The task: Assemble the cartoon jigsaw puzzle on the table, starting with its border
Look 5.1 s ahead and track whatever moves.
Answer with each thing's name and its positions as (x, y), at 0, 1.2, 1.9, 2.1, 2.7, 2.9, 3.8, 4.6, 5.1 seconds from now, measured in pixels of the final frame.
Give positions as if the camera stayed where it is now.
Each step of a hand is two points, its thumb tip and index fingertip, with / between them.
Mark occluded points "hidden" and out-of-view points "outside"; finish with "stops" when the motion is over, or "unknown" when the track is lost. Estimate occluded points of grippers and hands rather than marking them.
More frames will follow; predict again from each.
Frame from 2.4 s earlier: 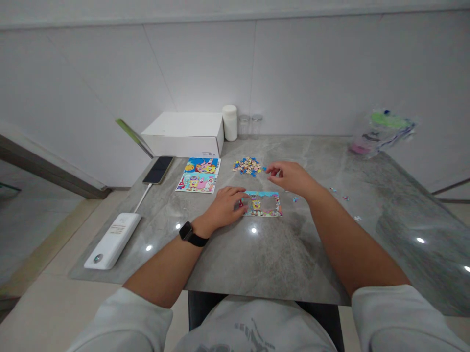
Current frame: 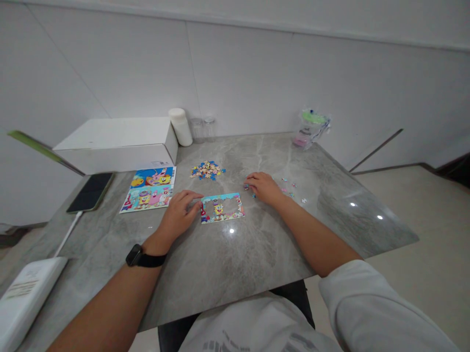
blue jigsaw piece: (254, 194) hidden (250, 191) (251, 193) (251, 190) (250, 190) (219, 199) stops
left hand: (201, 202)/(203, 199) (202, 203)/(205, 200) (203, 204)/(206, 201) (203, 204)/(206, 201) (203, 205)/(207, 202) (204, 206)/(208, 202) (216, 223)/(219, 214) stops
right hand: (251, 187)/(244, 186) (253, 189)/(249, 189) (254, 189)/(247, 190) (258, 185)/(253, 183) (252, 193)/(250, 189) (252, 193)/(250, 190) (222, 199)/(219, 200) stops

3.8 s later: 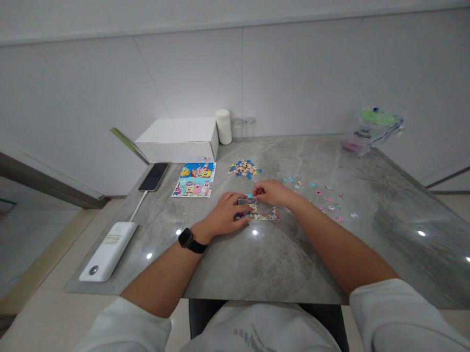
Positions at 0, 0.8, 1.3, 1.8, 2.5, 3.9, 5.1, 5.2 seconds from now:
blue and purple jigsaw piece: hidden hidden hidden hidden (297, 192) (289, 193) (248, 191) (246, 195)
left hand: (250, 220)/(254, 212) (250, 222)/(255, 213) (250, 222)/(255, 213) (250, 223)/(255, 213) (251, 224)/(256, 214) (239, 203)/(243, 197) (240, 203)/(243, 200) (240, 204)/(243, 201)
right hand: (257, 198)/(254, 198) (256, 198)/(253, 198) (255, 199)/(254, 198) (255, 198)/(254, 199) (305, 181)/(305, 183) (294, 196)/(293, 196) (251, 192)/(248, 192) (250, 195)/(247, 195)

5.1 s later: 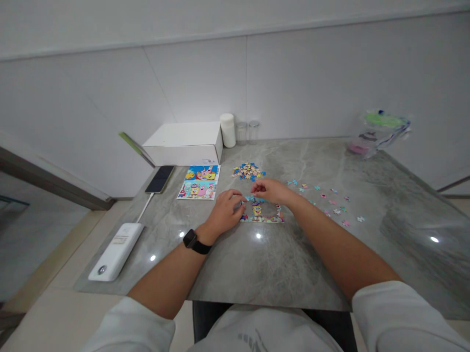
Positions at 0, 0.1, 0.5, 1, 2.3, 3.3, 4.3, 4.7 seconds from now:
blue and purple jigsaw piece: (252, 194) (250, 197) (248, 201) (249, 201) (250, 201) (253, 204) stops
right hand: (255, 195)/(252, 194) (254, 198)/(251, 198) (252, 202)/(248, 202) (251, 200)/(249, 200) (252, 198)/(250, 196) (255, 196)/(252, 191) (333, 190)/(329, 188) (309, 189)/(301, 188)

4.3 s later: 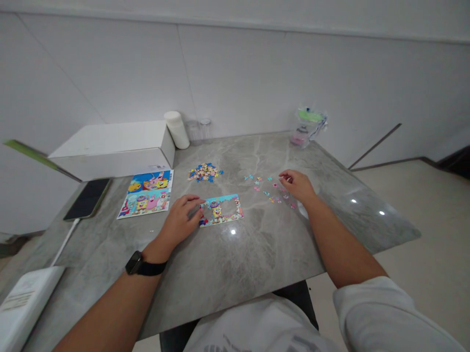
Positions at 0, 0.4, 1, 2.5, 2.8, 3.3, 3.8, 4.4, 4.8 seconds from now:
turquoise jigsaw piece: (275, 185) (268, 185) (259, 184) (211, 192) (201, 200) (195, 202) (196, 202) (201, 205) (202, 208)
left hand: (201, 209)/(206, 203) (198, 206)/(202, 199) (197, 204)/(200, 198) (198, 206)/(201, 201) (196, 202)/(198, 202) (196, 203)/(196, 206) (195, 201)/(196, 206) (197, 209)/(199, 203) (199, 212)/(201, 207)
right hand: (281, 179)/(279, 177) (263, 181)/(257, 181) (262, 185)/(261, 185) (209, 194)/(210, 192) (204, 203)/(203, 196) (206, 201)/(201, 194) (205, 206)/(196, 199) (210, 206)/(207, 205) (208, 207)/(206, 208)

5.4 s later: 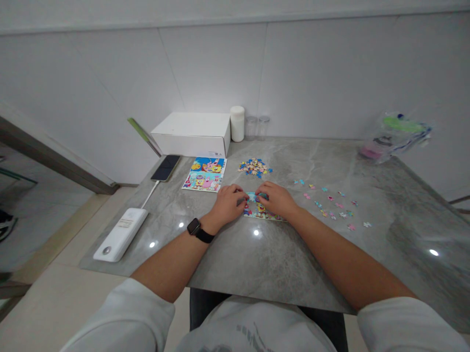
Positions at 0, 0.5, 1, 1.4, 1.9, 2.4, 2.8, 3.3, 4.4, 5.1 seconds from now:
right hand: (258, 197)/(255, 196) (257, 201)/(252, 201) (257, 200)/(252, 201) (280, 182)/(271, 176) (354, 178)/(354, 171) (353, 188)/(350, 186) (356, 202)/(352, 202) (350, 216)/(345, 211) (353, 209)/(347, 207) (345, 217)/(336, 212)

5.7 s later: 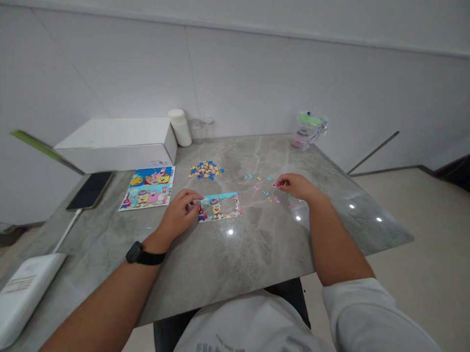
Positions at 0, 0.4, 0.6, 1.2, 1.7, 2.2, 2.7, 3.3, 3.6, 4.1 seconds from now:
pink jigsaw piece: (275, 186) (247, 192) (238, 197) (232, 202) (239, 199) (239, 204) stops
left hand: (199, 203)/(204, 200) (199, 203)/(205, 200) (201, 205)/(207, 201) (217, 208)/(222, 203) (226, 210)/(230, 205) (234, 215)/(236, 208) (238, 216)/(237, 209) stops
right hand: (279, 188)/(277, 188) (251, 193)/(248, 195) (241, 200)/(238, 200) (236, 203)/(233, 204) (243, 200)/(240, 199) (241, 205)/(238, 206) stops

